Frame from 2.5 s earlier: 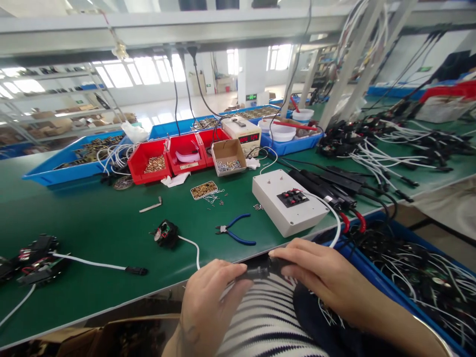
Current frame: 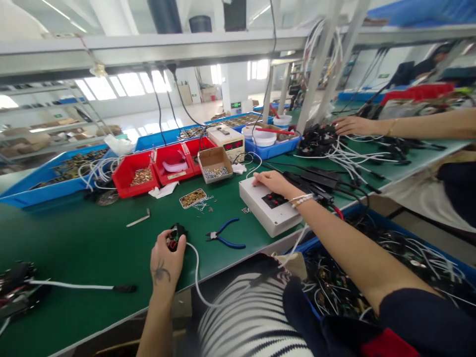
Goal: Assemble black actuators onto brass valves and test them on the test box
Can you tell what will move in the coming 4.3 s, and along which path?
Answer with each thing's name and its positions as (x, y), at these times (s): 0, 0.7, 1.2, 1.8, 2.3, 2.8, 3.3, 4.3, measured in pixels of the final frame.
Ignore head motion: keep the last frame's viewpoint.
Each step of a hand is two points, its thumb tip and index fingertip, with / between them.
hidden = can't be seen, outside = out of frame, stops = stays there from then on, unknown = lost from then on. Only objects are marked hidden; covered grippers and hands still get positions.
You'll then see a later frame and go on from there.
black actuator with white cable: (176, 237) (218, 277) (218, 282) (220, 285) (222, 287) (222, 291) (184, 235) (180, 229)
left hand: (182, 235)/(172, 232) (236, 296)/(211, 254) (237, 304)/(209, 258) (235, 306)/(209, 261) (235, 305)/(210, 262) (238, 312)/(209, 269) (178, 234)/(172, 230) (240, 253)/(234, 240)
right hand: (249, 173)/(252, 186) (248, 186)/(248, 180) (247, 174)/(253, 183) (248, 170)/(253, 185) (246, 186)/(247, 179) (247, 173)/(252, 184) (249, 168)/(253, 184) (249, 185)/(249, 182)

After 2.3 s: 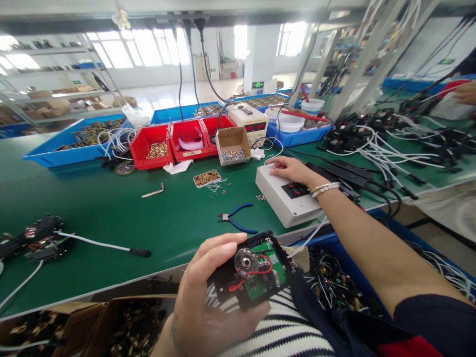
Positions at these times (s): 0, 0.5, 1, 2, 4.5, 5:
black actuator with white cable: (251, 271) (252, 275) (199, 213) (201, 206) stops
left hand: (256, 289)/(242, 243) (260, 296)/(241, 250) (194, 211)/(187, 207) (252, 239)/(247, 225) (133, 328)/(124, 329) unknown
right hand: (266, 172)/(267, 165) (271, 158)/(272, 171) (274, 153)/(274, 171) (270, 172)/(269, 169) unknown

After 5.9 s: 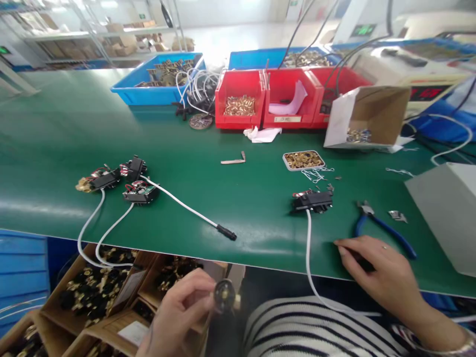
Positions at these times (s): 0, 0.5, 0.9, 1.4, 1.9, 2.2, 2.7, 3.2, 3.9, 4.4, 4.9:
black actuator with white cable: (312, 201) (312, 201) (312, 201) (312, 201) (314, 208) (302, 204) (359, 235) (418, 259) (464, 283) outside (328, 225)
brass valve with black collar: (226, 297) (405, 320) (405, 280) (449, 305) outside outside (449, 304) outside outside outside (359, 254)
left hand: (214, 296)/(218, 293) (370, 298)/(389, 300) (416, 310)/(388, 251) outside/(449, 282) (351, 212)/(306, 187) (336, 210)/(306, 194) (377, 228)/(352, 199) (442, 275)/(420, 219) outside outside (353, 262)/(328, 221)
right hand: (340, 247)/(335, 247) (387, 251)/(322, 255) (411, 261)/(359, 257) outside/(402, 272) outside outside/(449, 282) outside/(416, 273) outside/(412, 263) unknown

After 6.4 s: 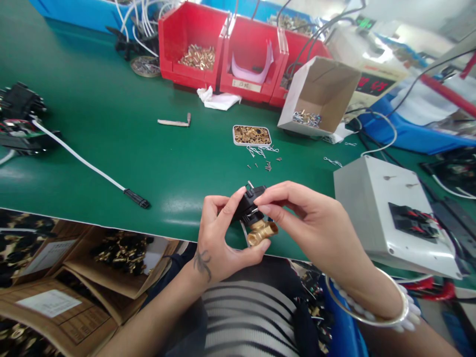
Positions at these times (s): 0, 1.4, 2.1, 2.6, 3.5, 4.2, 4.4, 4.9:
brass valve with black collar: (260, 229) (253, 223) (255, 227) (260, 228) (258, 232) (264, 236) stops
blue-handled cutting pliers: hidden (282, 203) (308, 216) (438, 181) (288, 229) (285, 224) (302, 202) (284, 228)
small metal retaining clip: (254, 211) (246, 202) (251, 206) (255, 207) (255, 209) (258, 212) stops
left hand: (261, 236)/(245, 187) (255, 230)/(234, 184) (255, 231)/(240, 188) (258, 234)/(245, 188) (260, 236)/(248, 190) (262, 239)/(253, 192) stops
right hand: (264, 203)/(258, 208) (275, 208)/(291, 183) (319, 227)/(309, 215) (333, 207)/(322, 190) (315, 212)/(301, 207) (297, 216)/(288, 215) (285, 208)/(283, 200) (278, 212)/(263, 218)

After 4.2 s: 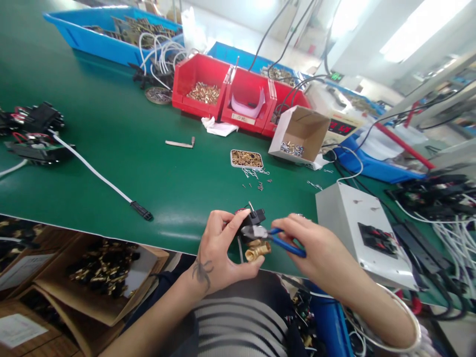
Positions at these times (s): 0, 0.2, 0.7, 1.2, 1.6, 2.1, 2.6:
blue-handled cutting pliers: (275, 238) (288, 219) (274, 241) (302, 215) (337, 225) (394, 227) (291, 232)
left hand: (255, 251)/(249, 209) (254, 250)/(248, 209) (255, 251)/(249, 206) (255, 248)/(245, 221) (252, 248)/(245, 229) (251, 248)/(244, 231) (252, 247)/(243, 206)
right hand: (285, 231)/(277, 230) (275, 223)/(273, 217) (269, 226)/(257, 231) (292, 229)/(286, 207) (315, 231)/(308, 216) (324, 228)/(327, 215) (304, 233)/(295, 226)

